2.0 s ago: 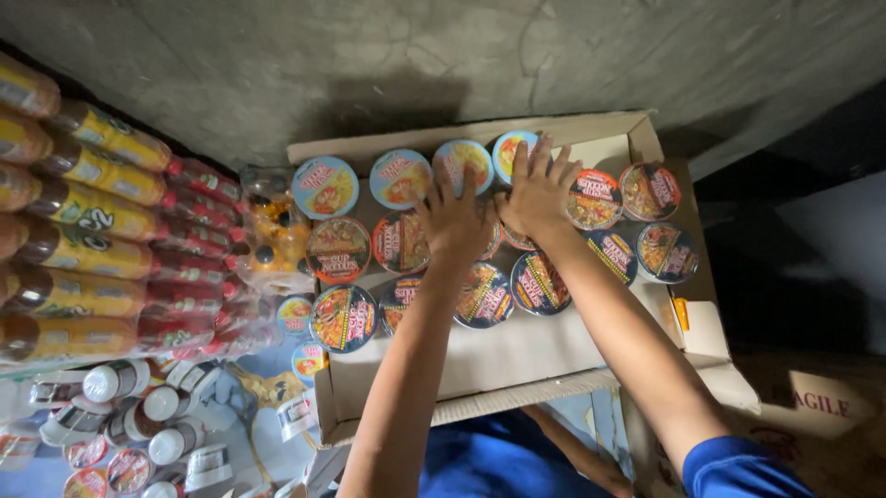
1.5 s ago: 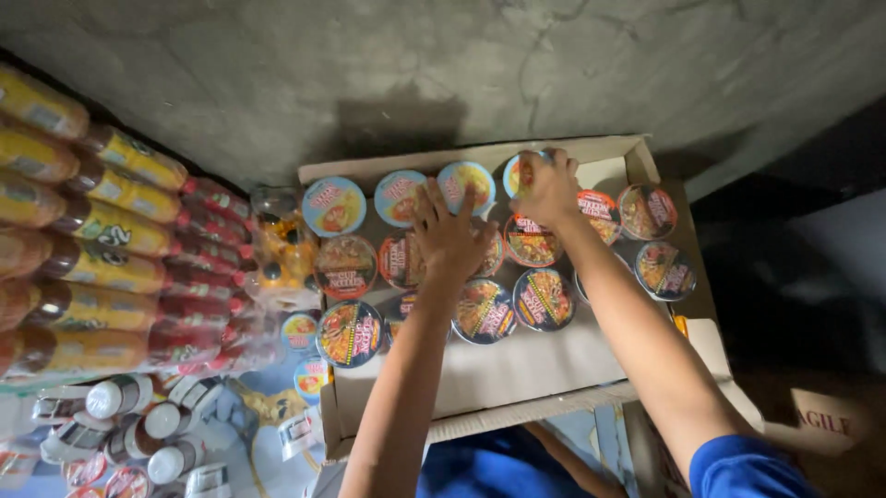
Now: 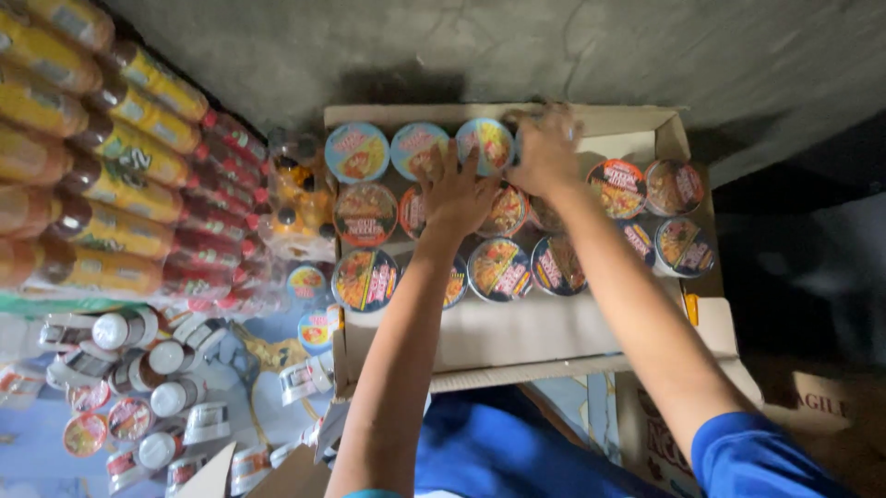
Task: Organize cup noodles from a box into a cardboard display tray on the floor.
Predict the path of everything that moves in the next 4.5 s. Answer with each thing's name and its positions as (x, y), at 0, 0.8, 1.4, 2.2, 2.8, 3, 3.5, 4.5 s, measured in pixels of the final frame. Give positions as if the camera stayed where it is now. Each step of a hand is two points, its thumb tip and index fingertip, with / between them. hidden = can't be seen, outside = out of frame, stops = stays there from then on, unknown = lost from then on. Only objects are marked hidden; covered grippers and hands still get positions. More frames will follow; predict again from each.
left hand: (496, 177)/(473, 148) outside outside outside outside outside outside (107, 484)/outside
right hand: (504, 177)/(510, 119) outside outside outside outside outside (186, 419)/(188, 393) (232, 398)/(210, 375)

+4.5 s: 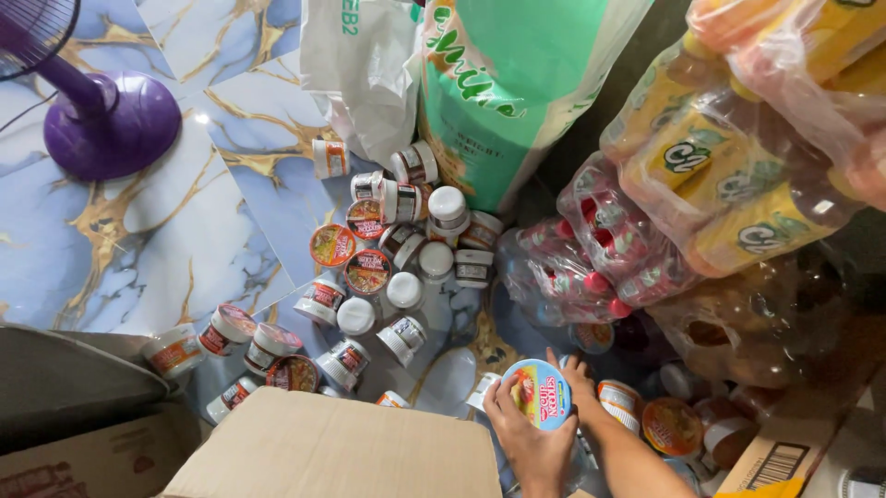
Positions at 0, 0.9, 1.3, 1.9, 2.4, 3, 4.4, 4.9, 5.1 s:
light blue lid noodle cup: (536, 394) (501, 390) (539, 446) outside outside outside outside stops
light blue lid noodle cup: hidden (552, 369) (616, 420) hidden hidden outside hidden hidden hidden
left hand: (568, 406)/(514, 374) (541, 405)/(480, 387) (596, 481)/(519, 454) unknown
right hand: (545, 381)/(547, 344) (550, 413)/(547, 339) (615, 479)/(627, 389) unknown

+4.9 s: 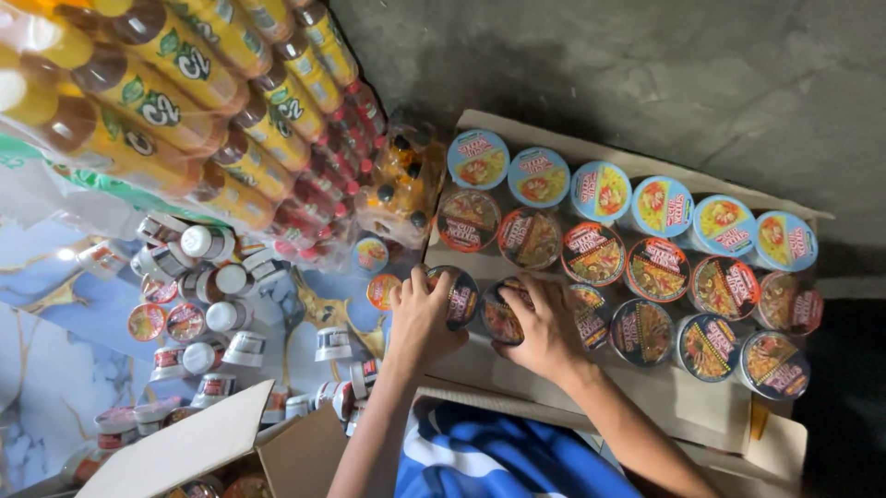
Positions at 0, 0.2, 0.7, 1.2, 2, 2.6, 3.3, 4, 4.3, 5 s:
dark navy lid noodle cup: (450, 297) (447, 315) (446, 351) (448, 342) stops
dark navy lid noodle cup: (508, 311) (503, 329) (498, 361) (530, 360) stops
dark navy lid noodle cup: (584, 317) (584, 317) (584, 317) (584, 317) (602, 400) (599, 418) (597, 385) stops
dark navy lid noodle cup: (642, 332) (642, 332) (642, 332) (631, 338) (641, 423) (647, 434) (640, 408) stops
dark navy lid noodle cup: (707, 346) (707, 346) (707, 346) (707, 346) (707, 346) (707, 346) (756, 386) (753, 430) (761, 435) (756, 419)
dark navy lid noodle cup: (774, 365) (774, 365) (774, 365) (774, 365) (774, 365) (774, 365) (801, 393) (781, 438) (779, 442) (800, 433)
left hand: (459, 332)/(453, 268) (454, 356)/(444, 273) (467, 391)/(466, 309) (562, 360)/(561, 298) (597, 434)/(611, 362) (607, 447)/(615, 375) (735, 416)/(761, 348) (711, 455)/(744, 391) (710, 458)/(749, 401) (716, 421)/(743, 368)
right hand: (498, 346)/(502, 292) (496, 366)/(492, 300) (490, 390)/(490, 324) (597, 364)/(620, 302) (634, 450)/(658, 385) (628, 450)/(680, 396) (761, 415)/(822, 364) (750, 469)/(778, 403) (742, 472)/(774, 405) (758, 446)/(810, 388)

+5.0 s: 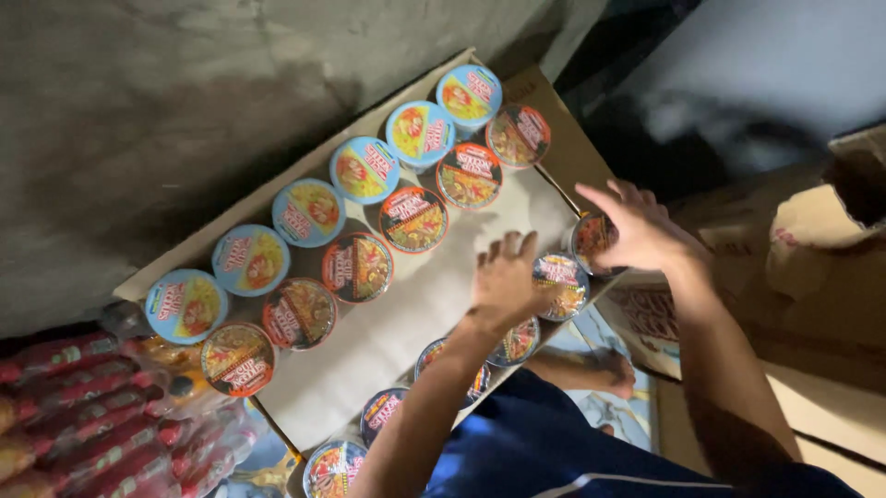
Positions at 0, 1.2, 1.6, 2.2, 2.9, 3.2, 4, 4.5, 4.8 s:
red lid noodle cup: (357, 266) (357, 266) (357, 266) (357, 266) (357, 266) (365, 277) (416, 326) (410, 331) (408, 333)
red lid noodle cup: (413, 219) (413, 219) (413, 219) (413, 219) (413, 219) (415, 240) (466, 288) stops
red lid noodle cup: (468, 176) (502, 227) (517, 229) (518, 226) (509, 257) stops
red lid noodle cup: (518, 136) (539, 188) (553, 191) (559, 189) (561, 206) (562, 220) stops
dark navy lid noodle cup: (598, 242) (599, 261) stops
left hand: (555, 290)/(529, 230) (519, 256)/(476, 201) (534, 259)/(488, 199) (541, 258)/(490, 191) (465, 265)/(443, 232) (388, 291)/(324, 247) (430, 330)/(398, 286) (422, 327)/(391, 298) (373, 328)/(374, 309)
right hand: (600, 265)/(580, 185) (538, 217)/(536, 166) (548, 221)/(546, 168) (556, 224)/(560, 159) (523, 212)/(531, 171) (422, 291)/(404, 235) (450, 307)/(439, 260) (448, 280)/(454, 256) (467, 247)/(472, 218)

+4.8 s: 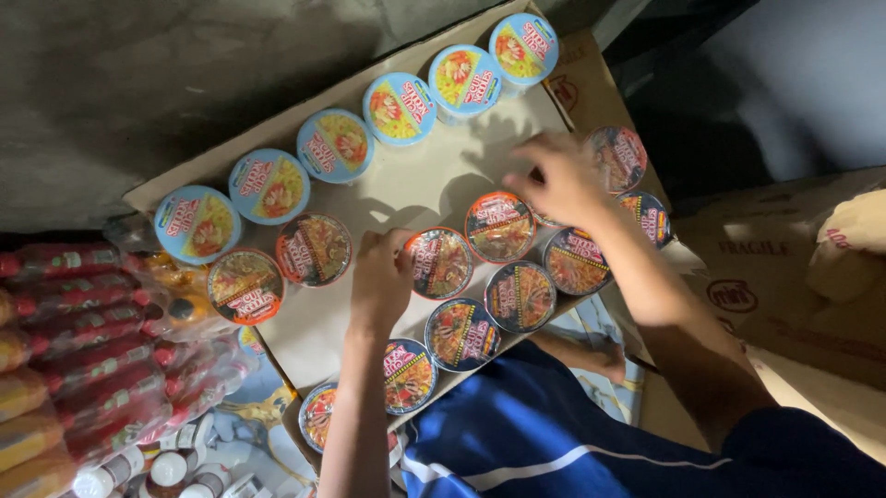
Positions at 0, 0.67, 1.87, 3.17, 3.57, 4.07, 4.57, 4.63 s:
red lid noodle cup: (245, 286) (245, 286) (257, 315) (298, 368) (310, 366) (318, 364) (331, 359) (327, 356)
red lid noodle cup: (313, 249) (313, 249) (315, 275) (350, 324) (367, 322) stops
red lid noodle cup: (438, 263) (423, 267) (402, 282) (402, 282) (402, 305) (423, 289) (428, 276) (428, 276)
red lid noodle cup: (615, 159) (603, 157) (560, 191) (560, 191) (560, 191) (560, 191) (620, 165) (619, 157)
left hand: (404, 253)/(407, 234) (507, 251)/(504, 204) (297, 323)/(253, 300) (314, 393)/(278, 373) (246, 415)/(251, 383) (274, 391)/(275, 357) (295, 375)/(290, 350) (300, 372)/(291, 348)
right hand: (510, 180)/(518, 152) (536, 176)/(562, 127) (334, 319)/(300, 271) (354, 323)/(310, 299) (365, 300)/(353, 275) (406, 285)/(398, 258) (610, 131)/(639, 108) (610, 142)/(635, 133)

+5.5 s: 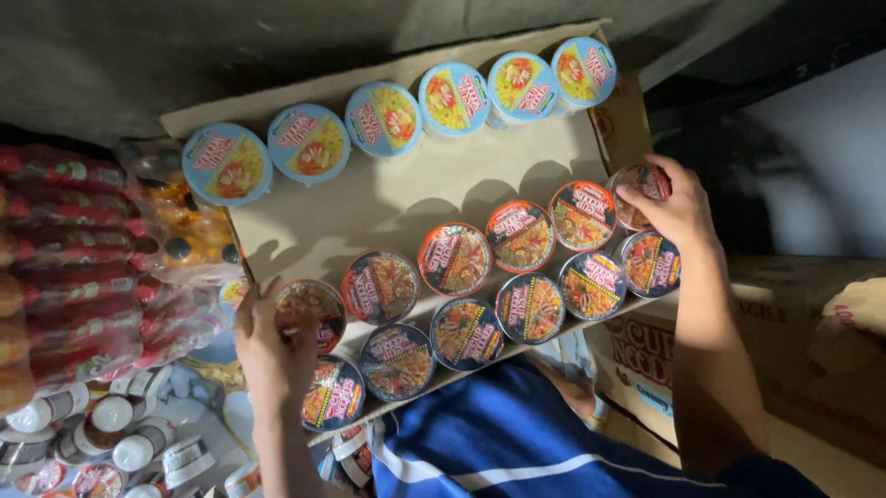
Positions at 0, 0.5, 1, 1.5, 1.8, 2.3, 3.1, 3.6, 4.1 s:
light blue lid noodle cup: (382, 118) (382, 118) (382, 118) (382, 118) (382, 118) (382, 118) (396, 158) (402, 176) (399, 178)
light blue lid noodle cup: (454, 98) (454, 98) (454, 98) (454, 98) (454, 98) (454, 98) (451, 153) (454, 163) (452, 162)
light blue lid noodle cup: (523, 86) (523, 86) (514, 90) (531, 133) (533, 138) stops
light blue lid noodle cup: (583, 71) (568, 82) (566, 73) (583, 115) (588, 117) (594, 124) stops
red lid noodle cup: (640, 194) (620, 183) stops
left hand: (307, 311)/(277, 280) (478, 189)/(469, 139) (532, 131)/(518, 77) (535, 172)/(538, 111) (538, 172)/(534, 120) (479, 133)/(473, 97) (421, 192)/(383, 126) (426, 210)/(392, 147) (429, 205)/(389, 149)
right hand: (620, 193)/(648, 158) (560, 123)/(587, 51) (552, 116)/(582, 37) (577, 148)/(576, 74) (575, 150)/(591, 84) (529, 132)/(533, 63) (466, 191)/(435, 114) (461, 209)/(443, 132) (453, 201)/(444, 128)

